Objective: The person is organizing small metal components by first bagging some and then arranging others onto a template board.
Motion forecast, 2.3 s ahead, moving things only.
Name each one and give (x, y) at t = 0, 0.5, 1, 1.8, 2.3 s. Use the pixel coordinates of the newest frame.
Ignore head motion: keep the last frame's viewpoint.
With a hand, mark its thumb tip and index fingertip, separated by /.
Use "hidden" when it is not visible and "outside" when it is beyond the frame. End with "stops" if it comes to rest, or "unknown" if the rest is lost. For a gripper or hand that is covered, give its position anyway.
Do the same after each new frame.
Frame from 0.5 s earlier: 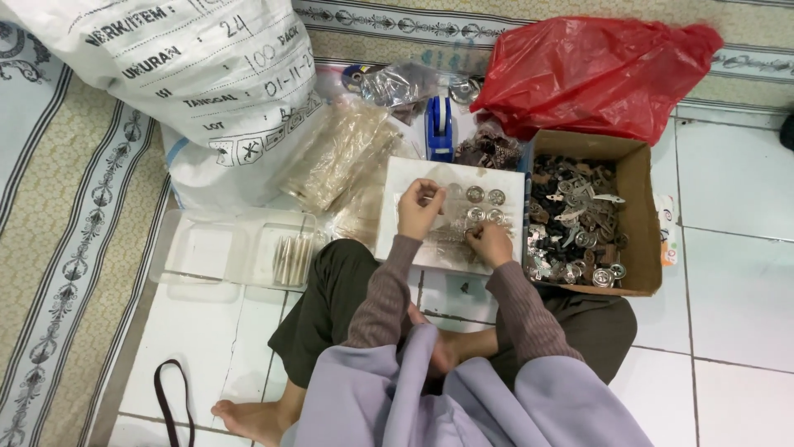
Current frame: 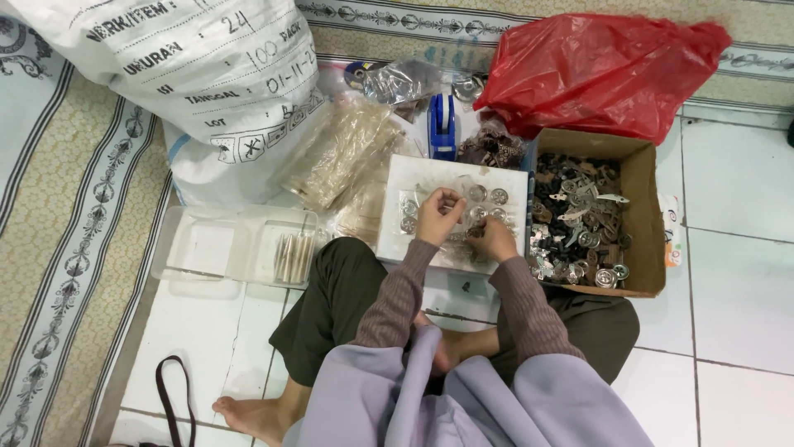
small clear plastic bag: (464, 199) (465, 201) (431, 194) (464, 202) (474, 195)
round silver metal piece: (478, 217) (498, 195) (498, 195) (486, 213) (483, 194)
left hand: (464, 201)/(460, 198) (464, 203)/(461, 200) (424, 190)/(421, 192) (462, 196)/(458, 198) (472, 197)/(467, 198)
right hand: (468, 242)/(481, 229) (489, 192)/(503, 192) (490, 184)/(491, 184) (478, 221)/(484, 219) (478, 193)/(492, 189)

